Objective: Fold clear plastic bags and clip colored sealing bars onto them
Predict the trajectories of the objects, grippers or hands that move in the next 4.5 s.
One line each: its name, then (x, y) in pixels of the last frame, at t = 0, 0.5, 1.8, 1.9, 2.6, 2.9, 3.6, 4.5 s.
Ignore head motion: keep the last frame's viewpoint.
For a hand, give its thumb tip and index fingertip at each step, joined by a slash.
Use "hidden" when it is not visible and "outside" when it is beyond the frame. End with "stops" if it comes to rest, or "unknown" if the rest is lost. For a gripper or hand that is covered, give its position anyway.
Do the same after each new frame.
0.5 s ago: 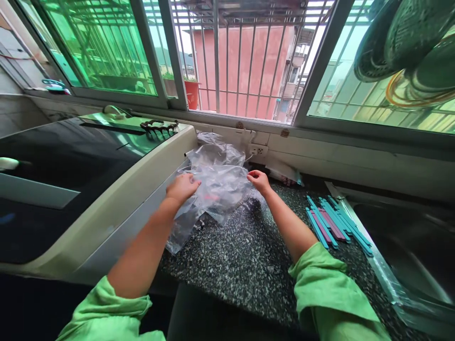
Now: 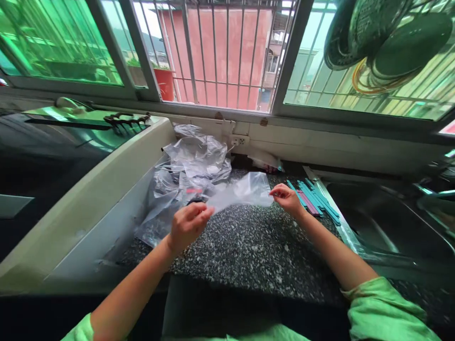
clear plastic zip bag: (240, 192) (246, 219) (249, 214) (248, 212) (249, 210) (251, 211) (251, 231) (253, 238)
left hand: (206, 212)/(214, 210) (223, 242)/(229, 241) (223, 239)/(224, 240) (223, 238)/(223, 241) (221, 237)/(223, 236) (222, 240)/(225, 239) (231, 252)/(234, 240) (236, 202)/(236, 203)
right hand: (270, 194)/(269, 194) (269, 219)/(266, 222) (278, 215)/(281, 221) (276, 218)/(278, 222) (282, 217)/(282, 220) (287, 224)/(286, 225) (284, 229)/(285, 232) (276, 216)/(277, 219)

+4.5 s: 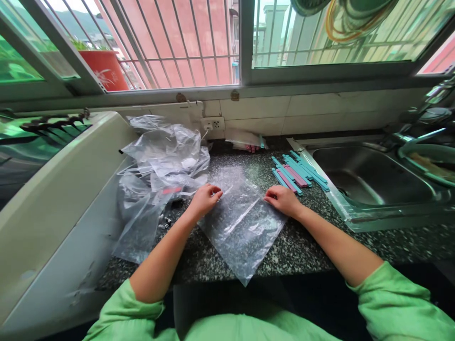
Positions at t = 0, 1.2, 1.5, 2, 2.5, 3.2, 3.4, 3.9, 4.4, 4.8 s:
clear plastic zip bag: (243, 225) (246, 222) (249, 226) (237, 247) (233, 251) (234, 249) (235, 249) (233, 244) (232, 244) (231, 240)
left hand: (220, 193)/(221, 193) (223, 198)/(221, 203) (229, 206)/(223, 212) (225, 198)/(224, 202) (221, 196)/(218, 199) (226, 200)/(222, 203) (225, 201)/(222, 204) (222, 198)/(217, 203) (224, 200)/(222, 204) (221, 198)/(220, 202)
right hand: (265, 197)/(267, 200) (250, 172)/(253, 175) (249, 176)/(251, 179) (230, 197)/(232, 198) (232, 202)/(233, 205) (231, 202)/(232, 205) (231, 202)/(231, 205) (234, 200)/(236, 203) (234, 201)/(235, 203) (240, 200)/(241, 202)

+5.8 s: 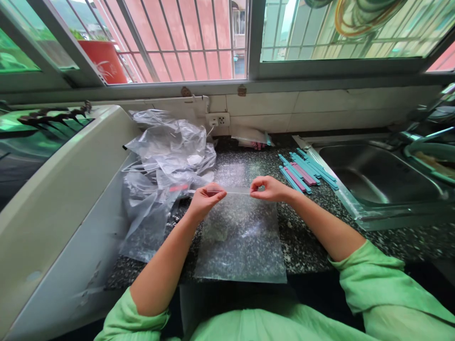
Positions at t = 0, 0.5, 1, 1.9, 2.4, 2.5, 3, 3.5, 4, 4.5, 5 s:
clear plastic zip bag: (240, 236) (239, 231) (240, 230) (240, 223) (239, 221) (239, 220) (239, 225) (238, 225) (239, 235) (239, 228) (244, 173)
left hand: (228, 192)/(224, 196) (225, 190)/(221, 192) (224, 189)/(221, 193) (219, 186)/(216, 188) (218, 184)/(214, 186) (218, 184)/(214, 186) (219, 185)/(216, 188) (220, 186)/(217, 190) (227, 192)/(224, 195) (226, 190)/(223, 195) (220, 183)/(219, 183)
right hand: (252, 194)/(252, 197) (253, 191)/(255, 195) (253, 189)/(256, 193) (261, 181)/(265, 184) (262, 177)/(268, 181) (263, 176)/(268, 181) (261, 181)/(265, 185) (259, 186)/(263, 188) (257, 195)/(260, 197) (256, 192)/(260, 194) (274, 163)/(275, 164)

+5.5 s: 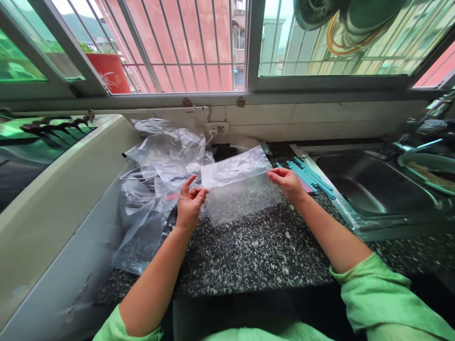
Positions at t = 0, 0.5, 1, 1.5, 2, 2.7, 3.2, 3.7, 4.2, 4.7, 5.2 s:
clear plastic zip bag: (240, 185) (235, 182) (240, 181) (250, 201) (232, 248) (241, 242) (238, 234) (231, 225) (234, 220) (227, 213) (231, 218)
left hand: (208, 189)/(200, 178) (207, 190)/(208, 189) (209, 194)/(213, 192) (242, 234)/(243, 228) (227, 199)/(229, 204) (230, 202)/(231, 203) (223, 197)/(222, 200) (220, 196)/(219, 194) (216, 195)/(215, 193) (209, 191)/(208, 190) (213, 193)/(214, 192)
right hand: (267, 174)/(268, 175) (265, 177)/(266, 166) (272, 176)/(267, 176) (272, 181)/(269, 186) (259, 207)/(253, 212) (247, 200)/(251, 206) (244, 208)/(247, 213) (245, 215)/(248, 219) (246, 220)/(249, 224) (250, 229)/(252, 232) (251, 233)/(253, 232)

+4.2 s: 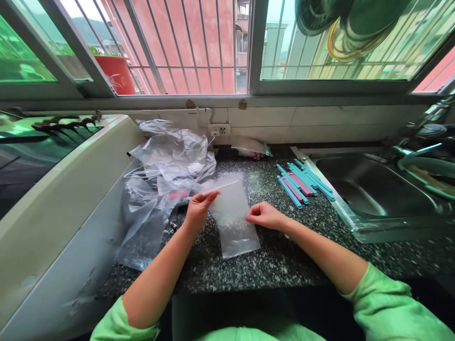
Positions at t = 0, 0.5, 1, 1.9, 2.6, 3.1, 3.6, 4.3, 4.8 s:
clear plastic zip bag: (234, 219) (228, 212) (231, 217) (238, 249) (237, 245) (236, 236) (232, 236) (229, 230) (227, 244)
teal sealing bar: (289, 191) (289, 191) (289, 191) (289, 191) (289, 191) (289, 191) (281, 189) (269, 185) (238, 201)
left hand: (217, 194)/(216, 192) (210, 190)/(209, 189) (214, 192)/(215, 191) (235, 204)/(232, 210) (239, 210)/(237, 215) (233, 204)/(233, 209) (231, 201)/(231, 206) (227, 197)/(229, 202) (233, 204)/(227, 209)
right hand: (246, 219)/(249, 224) (250, 228)/(251, 232) (251, 232)/(253, 232) (249, 206)/(252, 210) (250, 205)/(251, 209) (285, 184)/(286, 187) unknown

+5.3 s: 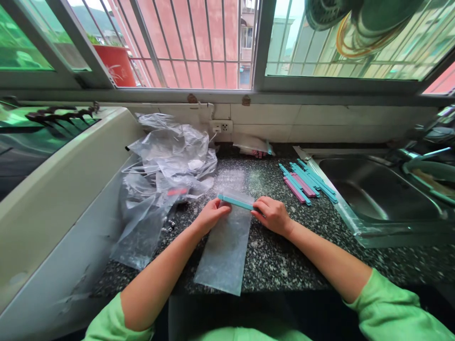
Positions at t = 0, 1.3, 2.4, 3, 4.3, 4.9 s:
teal sealing bar: (237, 203) (238, 203) (238, 203) (239, 200) (263, 200) (261, 200)
left hand: (231, 209)/(227, 209) (230, 204)/(229, 206) (222, 195)/(227, 204) (219, 192)/(221, 200) (216, 189)/(219, 197) (232, 202)/(232, 203)
right hand: (252, 211)/(252, 208) (252, 212)/(254, 212) (254, 209)/(256, 212) (256, 206)/(257, 205) (262, 202)/(262, 200) (261, 202)/(262, 202)

